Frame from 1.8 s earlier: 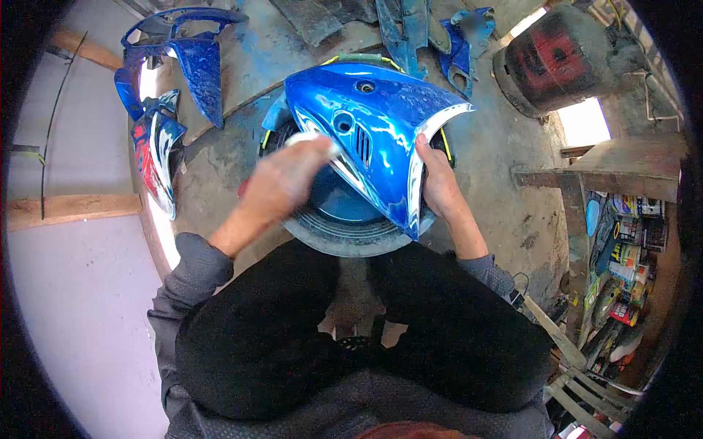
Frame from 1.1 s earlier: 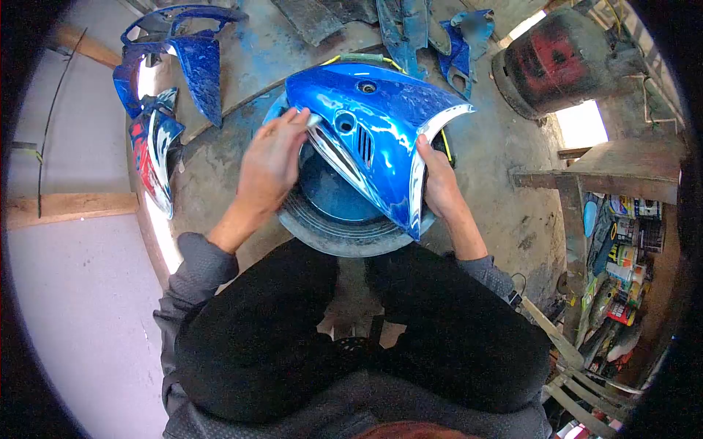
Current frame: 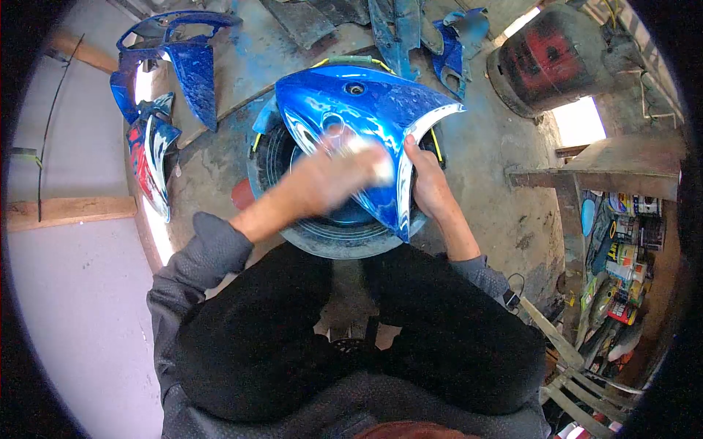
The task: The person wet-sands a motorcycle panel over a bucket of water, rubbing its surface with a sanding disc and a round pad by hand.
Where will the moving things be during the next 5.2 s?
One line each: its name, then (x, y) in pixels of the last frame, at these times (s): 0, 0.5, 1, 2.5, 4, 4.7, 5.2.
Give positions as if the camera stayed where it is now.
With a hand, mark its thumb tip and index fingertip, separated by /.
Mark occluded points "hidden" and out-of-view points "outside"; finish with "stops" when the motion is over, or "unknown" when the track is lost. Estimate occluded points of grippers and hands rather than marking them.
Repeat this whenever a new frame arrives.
red sanding disc with white backing: (371, 161) (336, 104) (368, 132) (296, 96) (355, 147) (374, 179) (331, 105)
left hand: (358, 181)/(372, 169) (343, 121)/(350, 102) (364, 154)/(374, 135) (311, 107)/(315, 88) (343, 163)/(362, 148) (359, 188)/(378, 179) (334, 113)/(343, 91)
right hand: (407, 135)/(389, 163) (408, 132)/(382, 157) (411, 129)/(381, 150) (407, 133)/(380, 154) (406, 133)/(388, 161) (409, 132)/(386, 163) (411, 129)/(383, 156)

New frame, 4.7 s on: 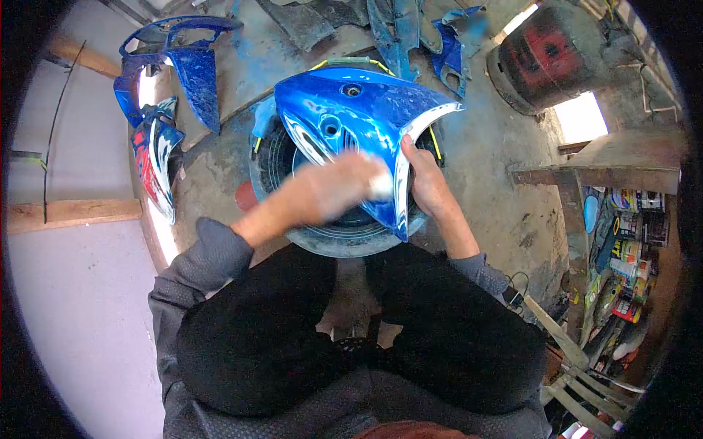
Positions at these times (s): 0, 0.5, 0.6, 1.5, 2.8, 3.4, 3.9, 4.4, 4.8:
red sanding disc with white backing: (372, 178) (329, 106) (364, 131) (382, 153) (342, 107) (364, 134) (388, 117) (379, 122) (431, 128)
left hand: (358, 187)/(376, 177) (332, 114)/(340, 92) (362, 146)/(370, 126) (373, 170)/(390, 152) (338, 117)/(345, 97) (364, 151)/(379, 132) (360, 92)/(368, 94) (328, 77)/(359, 94) (249, 67)/(260, 66)
right hand: (406, 130)/(385, 162) (408, 128)/(381, 155) (406, 131)/(383, 154) (416, 127)/(384, 130) (407, 91)/(413, 80) (420, 102)/(428, 90) (398, 121)/(400, 101) (393, 119)/(392, 101) (445, 119)/(439, 99)

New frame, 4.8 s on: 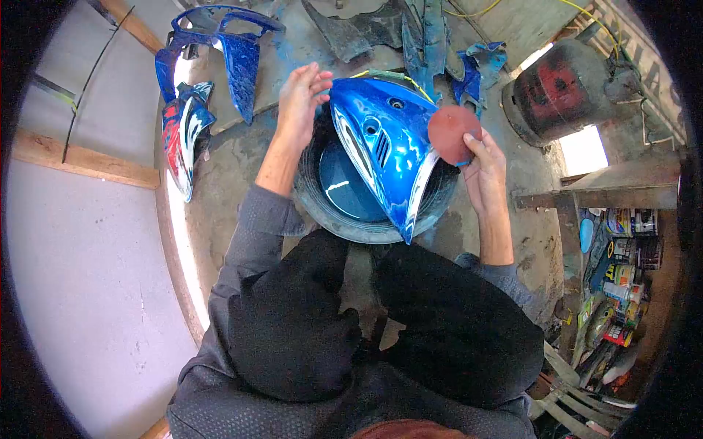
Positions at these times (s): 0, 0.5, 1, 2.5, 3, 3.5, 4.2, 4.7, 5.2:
blue motorcycle front panel with white stripes: (395, 143) (395, 143) (396, 145) (382, 131) (396, 161) stops
red sanding disc with white backing: (455, 135) (394, 135) (455, 126) (461, 127) (405, 147) (384, 162) (410, 138) (427, 115) (426, 114)
left hand: (312, 60)/(318, 63) (399, 133)/(402, 116) (358, 134)/(343, 127) (337, 178)/(357, 105) (340, 190)/(360, 126) (335, 182)/(363, 124) (335, 183)/(363, 124) (344, 192)/(350, 118) (348, 183)/(349, 115)
right hand: (467, 128)/(463, 113) (428, 140)/(423, 132) (468, 119)/(461, 108) (469, 129)/(464, 114) (425, 159)/(404, 144) (405, 179)/(378, 170) (426, 158)/(405, 136) (439, 137)/(421, 114) (437, 135)/(419, 117)

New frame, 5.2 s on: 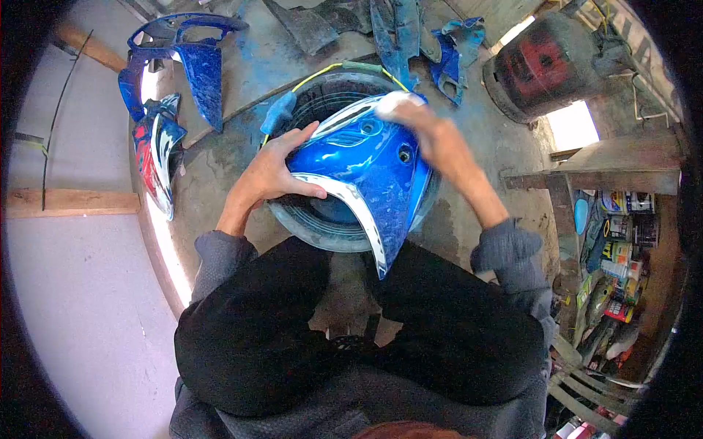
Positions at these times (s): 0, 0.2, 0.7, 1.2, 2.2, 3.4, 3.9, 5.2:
red sanding disc with white backing: (400, 108) (355, 163) (380, 132) (411, 103) (352, 157) (386, 176) (360, 178) (344, 162)
right hand: (414, 129)/(392, 111) (387, 172)/(354, 157) (401, 153)/(376, 133) (420, 128)/(395, 108) (381, 173)/(347, 163) (410, 193)/(387, 168) (386, 192)/(354, 177) (376, 169)/(346, 154)

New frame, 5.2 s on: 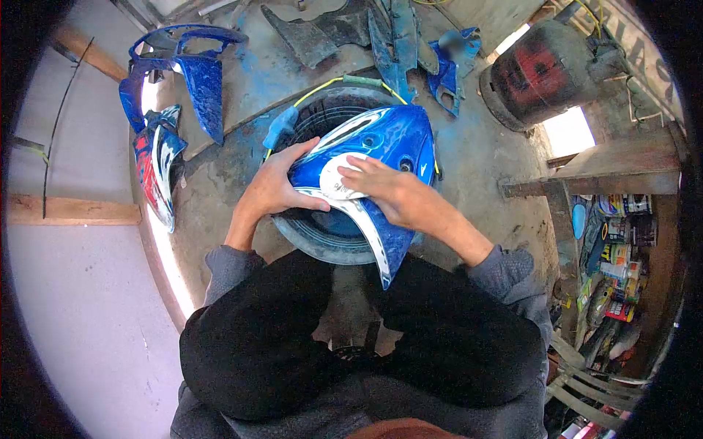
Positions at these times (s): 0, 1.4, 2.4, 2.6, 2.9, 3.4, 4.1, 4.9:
red sanding disc with white backing: (347, 177) (359, 148) (405, 117) (357, 171) (352, 181) (405, 119) (400, 120) (358, 172)
right hand: (379, 183)/(349, 169) (389, 164)/(362, 148) (422, 134)/(403, 114) (389, 179)/(364, 161) (382, 192)/(351, 179) (419, 140)/(402, 119) (407, 133)/(390, 117) (364, 194)/(343, 179)

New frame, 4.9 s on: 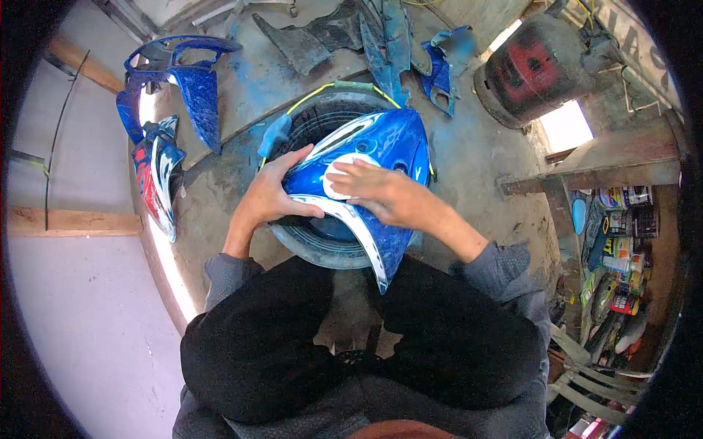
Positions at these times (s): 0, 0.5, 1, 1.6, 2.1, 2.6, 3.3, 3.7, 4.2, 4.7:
red sanding disc with white backing: (350, 177) (386, 128) (375, 138) (367, 148) (345, 166) (372, 134) (358, 174) (418, 135) (369, 192) (395, 131)
right hand: (357, 199)/(336, 185) (385, 148)/(368, 134) (385, 148)/(368, 138) (382, 163)/(359, 153) (359, 179)/(339, 171) (377, 146)/(364, 140) (380, 188)/(357, 178) (421, 152)/(405, 129) (399, 190)/(376, 174) (396, 149)/(379, 131)

